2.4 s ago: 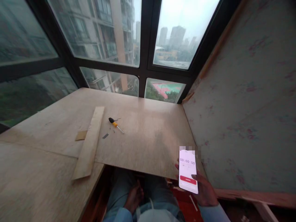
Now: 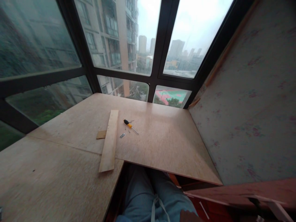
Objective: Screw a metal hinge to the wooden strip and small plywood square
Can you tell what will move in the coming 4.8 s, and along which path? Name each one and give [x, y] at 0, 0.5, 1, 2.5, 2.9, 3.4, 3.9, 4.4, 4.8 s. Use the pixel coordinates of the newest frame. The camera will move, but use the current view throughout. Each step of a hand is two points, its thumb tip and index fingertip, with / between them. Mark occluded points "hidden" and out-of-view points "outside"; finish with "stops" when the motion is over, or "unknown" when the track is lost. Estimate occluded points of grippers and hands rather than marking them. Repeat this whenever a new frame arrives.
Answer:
long wooden strip: [110, 139] [110, 139] [110, 139] [118, 127] [155, 133] [186, 147] [194, 155] [194, 156] [192, 150]

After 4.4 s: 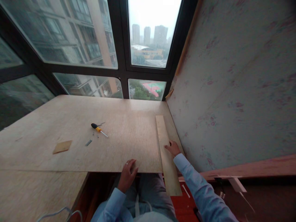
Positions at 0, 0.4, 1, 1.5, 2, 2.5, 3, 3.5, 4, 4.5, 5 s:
small metal hinge: [88, 143] [88, 143] [88, 143] [92, 142] [96, 142] [101, 141] [138, 153] [145, 151] [147, 149] [148, 144] [157, 136]
left hand: [136, 167]/[136, 161] [132, 168]/[133, 163] [64, 151]/[55, 150] [89, 142]/[87, 138] [87, 148]/[89, 145] [102, 144]/[104, 141] [138, 151]/[139, 149] [145, 150]/[145, 149] [148, 149]/[148, 148] [147, 144]/[146, 143] [156, 137]/[155, 135]
right hand: [165, 146]/[164, 143] [162, 150]/[163, 145] [158, 155]/[160, 149] [144, 155]/[145, 150] [142, 160]/[143, 155] [142, 161]/[141, 155] [135, 160]/[135, 145] [145, 157]/[147, 139] [146, 156]/[148, 140] [149, 149]/[149, 139] [157, 139]/[156, 134]

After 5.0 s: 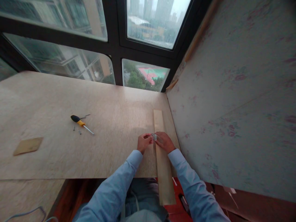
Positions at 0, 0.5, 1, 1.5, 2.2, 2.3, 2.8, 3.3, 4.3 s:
left hand: [153, 137]/[151, 135] [154, 136]/[154, 133] [154, 139]/[154, 136] [150, 143]/[151, 140] [151, 143]/[154, 141] [151, 143]/[154, 141] stops
right hand: [154, 140]/[153, 134] [154, 144]/[155, 136] [154, 147]/[155, 138] [153, 151]/[153, 142] stops

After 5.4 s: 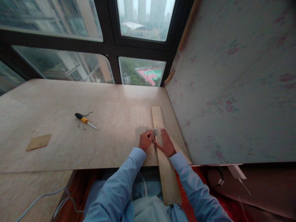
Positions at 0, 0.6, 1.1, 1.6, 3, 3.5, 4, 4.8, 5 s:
small dark screw: [85, 128] [85, 128] [85, 128] [85, 128] [80, 136] [105, 132] [150, 128] [158, 131] [157, 130]
left hand: [150, 134]/[154, 132] [150, 135]/[152, 132] [117, 141]/[119, 138] [115, 144]/[116, 143] [115, 142]/[115, 143] [113, 143]/[116, 141] [113, 141]/[114, 139] [115, 139]/[115, 138] [115, 139]/[115, 138]
right hand: [155, 141]/[161, 128] [155, 143]/[160, 130] [150, 134]/[151, 124] [82, 135]/[82, 133] [79, 137]/[81, 137] [104, 136]/[104, 136] [148, 128]/[150, 128] [158, 129]/[158, 130] [157, 130]/[157, 127]

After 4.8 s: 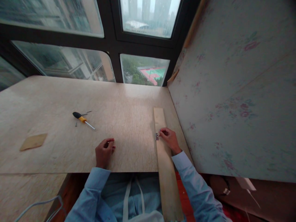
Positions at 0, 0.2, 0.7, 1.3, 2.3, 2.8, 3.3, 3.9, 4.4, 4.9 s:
small dark screw: [159, 134] [159, 132] [157, 132] [157, 134] hidden hidden hidden [154, 135] [157, 139] [155, 140]
left hand: [113, 141]/[113, 140] [113, 141]/[114, 140] [113, 141]/[114, 139] [113, 141]/[114, 140] [113, 143]/[114, 141] [154, 139]/[153, 139] [157, 140]/[156, 139] stops

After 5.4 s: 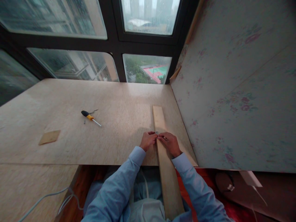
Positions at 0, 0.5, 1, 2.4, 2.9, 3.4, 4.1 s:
long wooden strip: [163, 149] [163, 149] [163, 149] [163, 149] [163, 149] [162, 155] [164, 153]
black and yellow screwdriver: [90, 117] [90, 117] [90, 117] [85, 119] [88, 118] [157, 122] [184, 137]
right hand: [158, 136]/[157, 136] [160, 138]/[157, 137] [158, 137]/[159, 138] [90, 122]/[91, 122] [90, 124]/[88, 123] [158, 118]/[151, 115] [180, 138]/[179, 132]

